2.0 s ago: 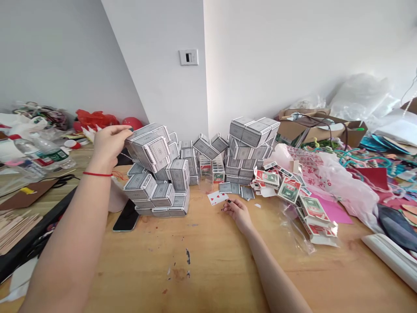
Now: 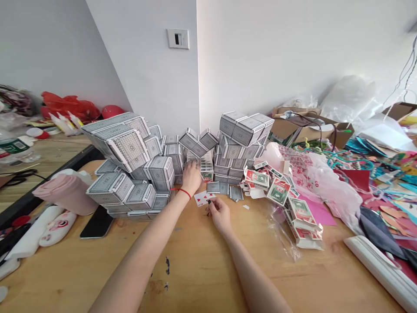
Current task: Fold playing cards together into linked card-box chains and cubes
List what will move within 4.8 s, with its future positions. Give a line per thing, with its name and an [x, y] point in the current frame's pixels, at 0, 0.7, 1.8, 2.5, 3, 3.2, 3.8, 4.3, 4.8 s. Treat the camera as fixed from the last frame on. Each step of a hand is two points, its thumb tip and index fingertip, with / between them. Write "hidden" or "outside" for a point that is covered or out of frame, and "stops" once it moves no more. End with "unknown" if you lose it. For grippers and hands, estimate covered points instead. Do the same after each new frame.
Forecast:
red and green playing card box: [193, 163] [193, 170] [200, 205] [202, 206] [199, 207] [201, 209] stops
left hand: [198, 170]/[199, 163] [198, 178]/[200, 176] [193, 207]/[192, 201] [196, 211]/[197, 200] [198, 212]/[193, 199] [199, 213]/[194, 197] [198, 213]/[197, 205] [197, 212]/[197, 208] [197, 213]/[197, 209]
right hand: [210, 203]/[208, 202] [210, 203]/[208, 202] [211, 204]/[209, 200] [214, 206]/[215, 202] [208, 211]/[212, 195] [208, 210]/[210, 198] [208, 214]/[212, 207] stops

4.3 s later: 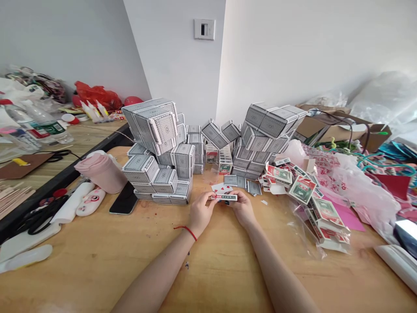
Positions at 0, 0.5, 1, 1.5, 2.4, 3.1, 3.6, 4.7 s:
left hand: [217, 200]/[217, 196] [216, 201]/[216, 197] [218, 202]/[220, 199] [218, 202]/[218, 201] [217, 203]/[216, 200] [217, 203]/[219, 204] [217, 204]/[217, 200] [220, 208]/[222, 212]
right hand: [228, 203]/[231, 196] [228, 204]/[231, 197] [229, 204]/[231, 196] [229, 204]/[231, 197] [229, 205]/[230, 198] [229, 205]/[230, 198] [228, 205]/[230, 198] [235, 191]/[236, 194]

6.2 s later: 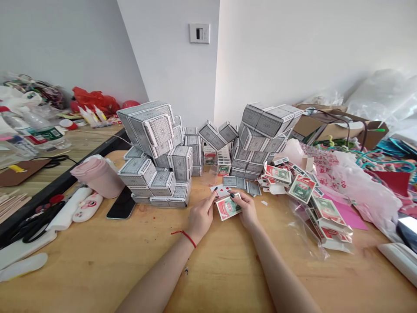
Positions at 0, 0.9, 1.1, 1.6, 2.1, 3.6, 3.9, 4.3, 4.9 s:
red and green playing card box: [228, 207] [226, 204] [224, 202] [219, 203] [220, 201] [230, 203] [245, 192] [235, 194] [206, 209]
left hand: [212, 205]/[216, 191] [218, 207]/[218, 196] [215, 206]/[216, 195] [208, 202]/[211, 194] [207, 200]/[211, 193] [212, 204]/[216, 199] [209, 201]/[212, 195] [213, 203]/[217, 198] [203, 193]/[205, 200]
right hand: [232, 197]/[231, 195] [232, 198]/[232, 194] [229, 204]/[230, 199] [220, 215]/[213, 199] [221, 206]/[218, 197] [236, 198]/[237, 195] [252, 191]/[252, 190] [242, 193]/[240, 191] [221, 206]/[220, 200]

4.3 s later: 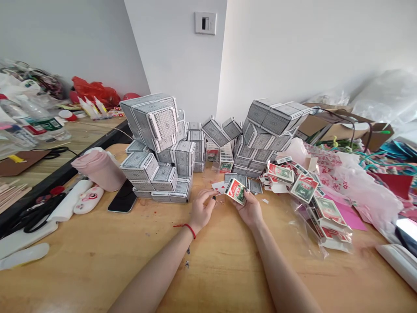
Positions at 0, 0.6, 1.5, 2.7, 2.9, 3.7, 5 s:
red and green playing card box: [237, 191] [207, 205] [207, 206] [218, 201] [218, 202] [219, 205] [219, 206]
clear plastic wrapper: [218, 197] [219, 199] [291, 163] hidden hidden hidden hidden
left hand: [214, 200]/[219, 194] [205, 189]/[206, 196] [204, 186]/[204, 198] [225, 209]/[214, 186] [219, 209]/[219, 190] [218, 212]/[224, 195] [218, 213]/[225, 196]
right hand: [243, 191]/[242, 188] [223, 203]/[221, 196] [296, 167]/[291, 164] [225, 204]/[222, 207] [228, 203]/[221, 203] [228, 208]/[220, 207] [228, 206]/[221, 207]

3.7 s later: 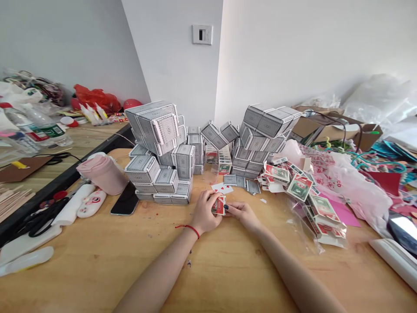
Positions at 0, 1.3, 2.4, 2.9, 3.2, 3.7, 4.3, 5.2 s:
left hand: [218, 212]/[223, 196] [218, 213]/[224, 196] [218, 210]/[220, 190] [213, 208]/[217, 191] [215, 208]/[217, 193] [214, 208]/[214, 196] [213, 208]/[217, 193] [213, 210]/[219, 196]
right hand: [227, 208]/[220, 207] [228, 206]/[221, 207] [227, 210]/[218, 203] [225, 211]/[222, 212] [227, 209]/[226, 215] [228, 208]/[226, 208] [227, 209]/[224, 204] [225, 211]/[223, 209]

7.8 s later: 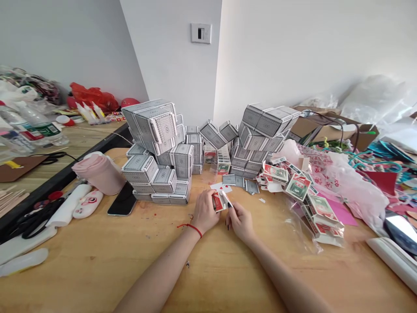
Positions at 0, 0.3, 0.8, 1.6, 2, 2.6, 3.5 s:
red and green playing card box: [219, 201] [220, 201] [223, 211] [217, 204] [219, 205] [222, 209] [223, 208]
small dark blade tool: [228, 223] [226, 222] [228, 217] [230, 209] hidden hidden hidden
left hand: [218, 205]/[217, 193] [218, 204]/[218, 193] [223, 217]/[224, 198] [220, 208]/[221, 194] [222, 211]/[224, 196] [226, 215]/[228, 201] [224, 215]/[228, 195]
right hand: [229, 206]/[225, 211] [228, 204]/[228, 214] [227, 209]/[223, 208] [233, 206]/[230, 209] [228, 216]/[220, 204] [229, 218]/[222, 201] [223, 219]/[227, 197]

